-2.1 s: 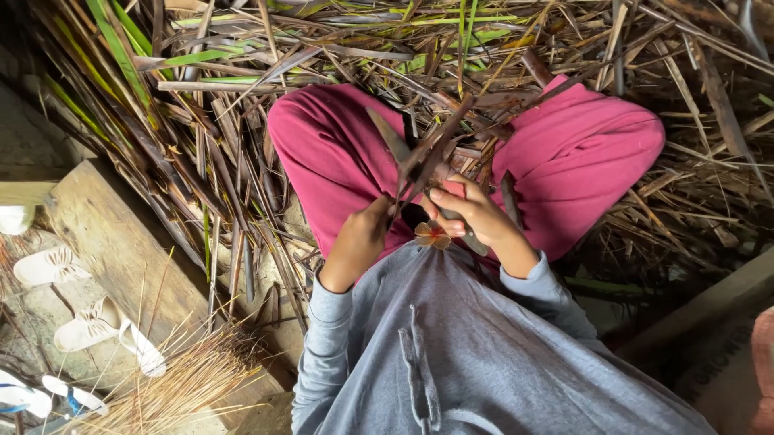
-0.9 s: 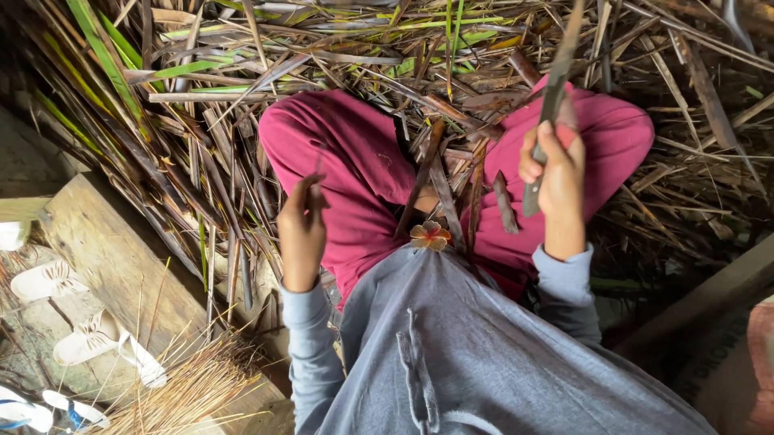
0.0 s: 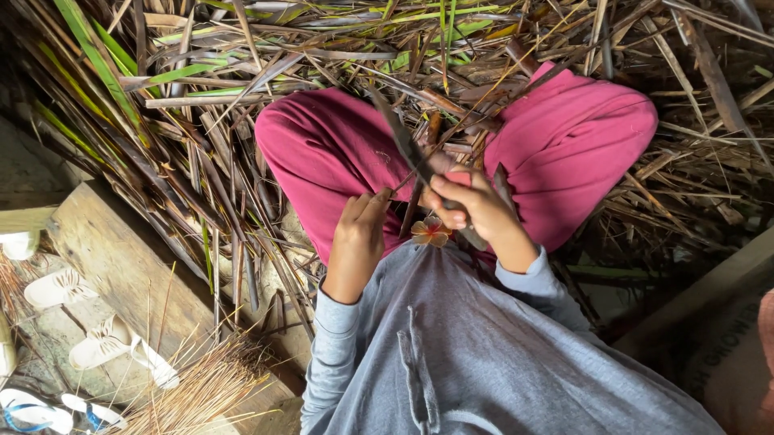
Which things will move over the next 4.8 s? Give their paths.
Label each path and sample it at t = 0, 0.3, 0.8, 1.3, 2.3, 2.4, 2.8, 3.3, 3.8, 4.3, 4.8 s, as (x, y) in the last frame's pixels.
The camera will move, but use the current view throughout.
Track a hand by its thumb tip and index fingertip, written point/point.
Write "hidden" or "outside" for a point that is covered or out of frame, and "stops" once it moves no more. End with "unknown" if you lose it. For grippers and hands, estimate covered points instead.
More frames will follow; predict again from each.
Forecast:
knife with dark metal blade: (417, 160) (474, 125) (414, 178) (475, 128) (467, 135) (453, 147) (416, 186) (462, 140) (477, 127) (399, 187) (430, 158)
thin palm leaf midrib: (466, 118) (464, 135) (465, 126) (459, 135) (452, 137) (459, 131) (472, 127) (418, 161) (354, 189) (476, 120) (410, 159)
left hand: (381, 209)/(390, 192) (368, 223)/(377, 208) (369, 213)/(376, 201) (355, 231)/(364, 219) (348, 227)/(354, 222) (369, 215)/(376, 210) (392, 203)/(399, 201) (298, 233)/(305, 230) (212, 235)/(206, 234) (385, 187)/(384, 184) (312, 211)/(315, 208)
right hand: (433, 185)/(416, 174) (482, 138)/(479, 141) (425, 192)/(412, 201) (482, 149)/(482, 170) (472, 147)/(471, 169) (460, 159)/(460, 175) (423, 204)/(417, 181) (462, 161)/(453, 158) (474, 139)/(473, 143) (410, 203)/(395, 184) (436, 177)/(423, 153)

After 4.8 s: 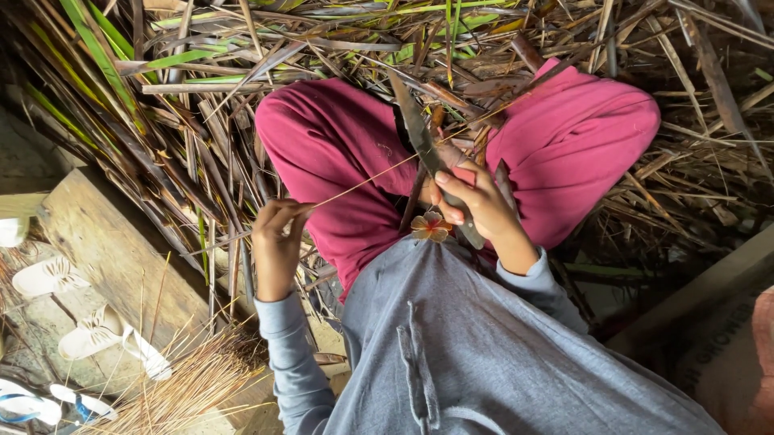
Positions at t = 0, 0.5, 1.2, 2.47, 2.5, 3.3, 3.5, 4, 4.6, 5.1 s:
knife with dark metal blade: (432, 158) (471, 130) (413, 161) (400, 183) (396, 192) (487, 110) (424, 156) (414, 167) (397, 193) (427, 160)
thin palm leaf midrib: (411, 158) (349, 184) hidden (470, 95) (470, 104) (463, 123) (421, 117) (452, 112) (472, 134) (467, 124)
left hand: (311, 209)/(314, 206) (239, 246)/(236, 245) (297, 203)/(298, 184) (380, 200)/(390, 196) (379, 196)/(388, 190) (360, 199)/(364, 196) (373, 193)/(382, 190) (385, 207)/(393, 206) (385, 203)/(386, 205) (376, 202)/(380, 192)
right hand: (437, 178)/(425, 153) (473, 155)/(466, 132) (432, 187)/(421, 189) (420, 201)/(408, 192) (412, 208)/(401, 201) (487, 113)/(476, 134) (440, 176)/(431, 182) (417, 169)/(410, 191) (415, 211)/(400, 207) (443, 182)/(431, 184)

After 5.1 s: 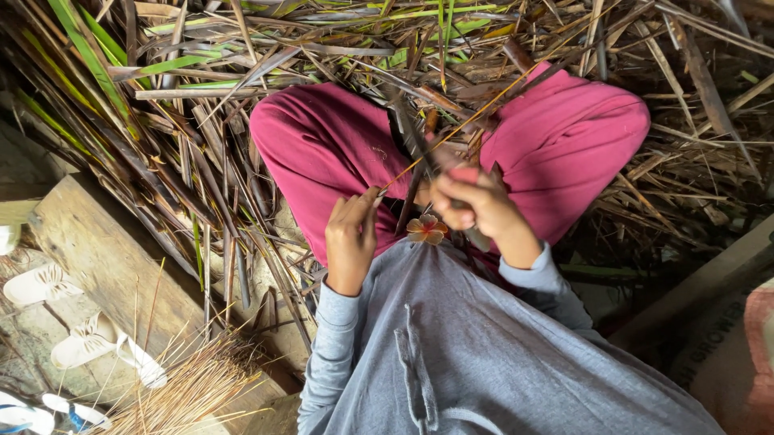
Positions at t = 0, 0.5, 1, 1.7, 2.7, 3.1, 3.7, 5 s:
knife with dark metal blade: (426, 160) (465, 133) (401, 195) (480, 125) (439, 153) (472, 131) (512, 139) (421, 162)
thin palm leaf midrib: (466, 123) (447, 139) (469, 120) (436, 146) (455, 135) (391, 165) (124, 270) (461, 123)
left hand: (375, 203)/(380, 192) (351, 219)/(360, 219) (377, 201)/(387, 203) (324, 228)/(336, 234) (359, 202)/(364, 201) (270, 233)/(278, 232) (37, 321)/(48, 307) (413, 179)/(420, 174)
right hand: (442, 181)/(430, 184) (475, 149)/(456, 135) (413, 210)/(393, 188) (486, 132)/(478, 140) (448, 179)/(438, 153) (477, 154)/(467, 136) (522, 139)/(506, 109) (435, 178)/(417, 163)

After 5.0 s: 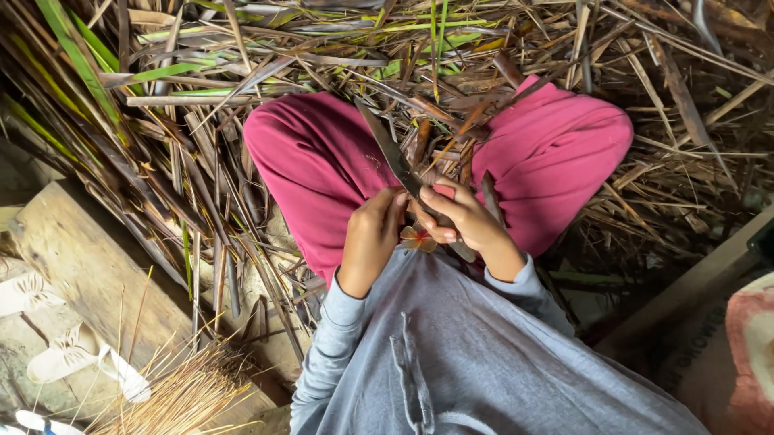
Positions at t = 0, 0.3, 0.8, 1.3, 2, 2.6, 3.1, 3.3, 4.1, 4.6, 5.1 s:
knife with dark metal blade: (411, 181) (436, 161) (518, 115) (413, 185) (548, 103) (424, 173) (473, 132) (404, 191) (407, 201) (456, 162) (485, 141)
thin palm leaf midrib: (450, 145) (419, 173) (365, 153) (426, 161) (362, 153) (436, 151) (429, 162) (438, 141) (440, 153) (459, 149) (444, 158)
left hand: (403, 199)/(409, 194) (389, 205)/(397, 199) (328, 227)/(335, 222) (377, 220)/(382, 213) (321, 237)/(331, 234) (378, 211)/(388, 206) (378, 218)/(389, 211) (389, 210)/(401, 203) (386, 220)/(395, 218) (380, 218)/(388, 222) (363, 220)/(367, 221)
right hand: (425, 197)/(407, 182) (445, 175)/(430, 153) (517, 121)/(523, 141) (425, 198)/(407, 195) (551, 100)/(546, 100) (438, 194)/(422, 165) (474, 145)/(472, 142) (419, 206)/(414, 206) (414, 214)/(398, 203) (460, 181)/(457, 186) (487, 149)/(483, 159)

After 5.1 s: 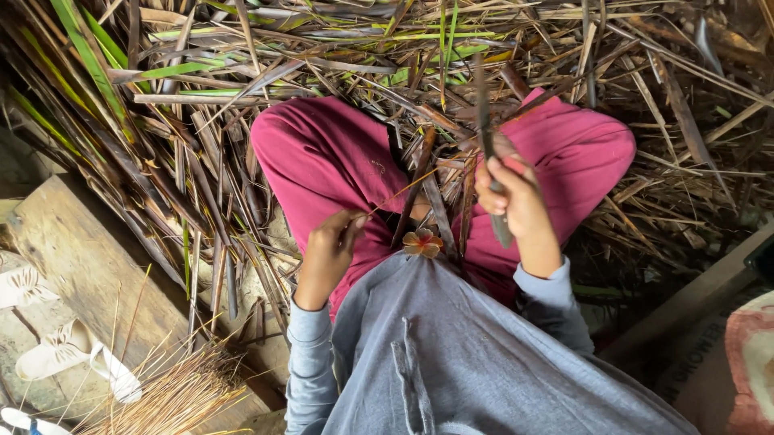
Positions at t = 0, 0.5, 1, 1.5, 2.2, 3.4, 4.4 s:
knife with dark metal blade: (489, 147) (410, 197) (519, 134) (430, 168) (464, 160) (491, 130) (473, 140)
thin palm leaf midrib: (447, 163) (446, 156) (407, 172) (394, 170) (352, 178) (101, 419) hidden
left hand: (365, 221)/(368, 223) (371, 216)/(378, 220) (266, 225)/(276, 221) (392, 195)/(368, 156) (306, 207)/(291, 181) (111, 338)/(127, 330) (152, 249)/(142, 247)
right hand: (490, 156)/(486, 165) (420, 208)/(411, 208) (523, 140)/(519, 158) (436, 186)/(429, 187) (466, 161)/(450, 183) (489, 149)/(484, 126) (471, 148)/(484, 160)

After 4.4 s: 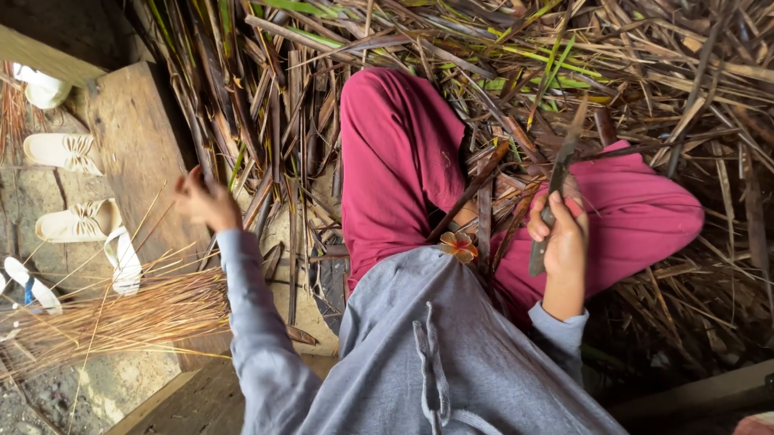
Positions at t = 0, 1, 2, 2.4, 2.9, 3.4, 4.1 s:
knife with dark metal blade: (558, 184) (534, 178) (543, 156) (553, 166) (474, 206) (463, 222) (478, 179)
long green-brown palm leaflet: hidden hidden (478, 143) (516, 174) (544, 171) (509, 163) (478, 185)
left hand: (207, 174)/(199, 168) (235, 100)/(218, 87) (361, 226)/(363, 247) (366, 247)/(366, 261) (460, 207)/(456, 225) (443, 226)/(445, 237) (441, 220)/(434, 244)
right hand: (552, 191)/(561, 207) (529, 189)/(536, 198) (555, 170)/(547, 127) (558, 176)/(556, 190) (483, 220)/(475, 222) (480, 236)/(460, 216) (488, 203)/(479, 181)

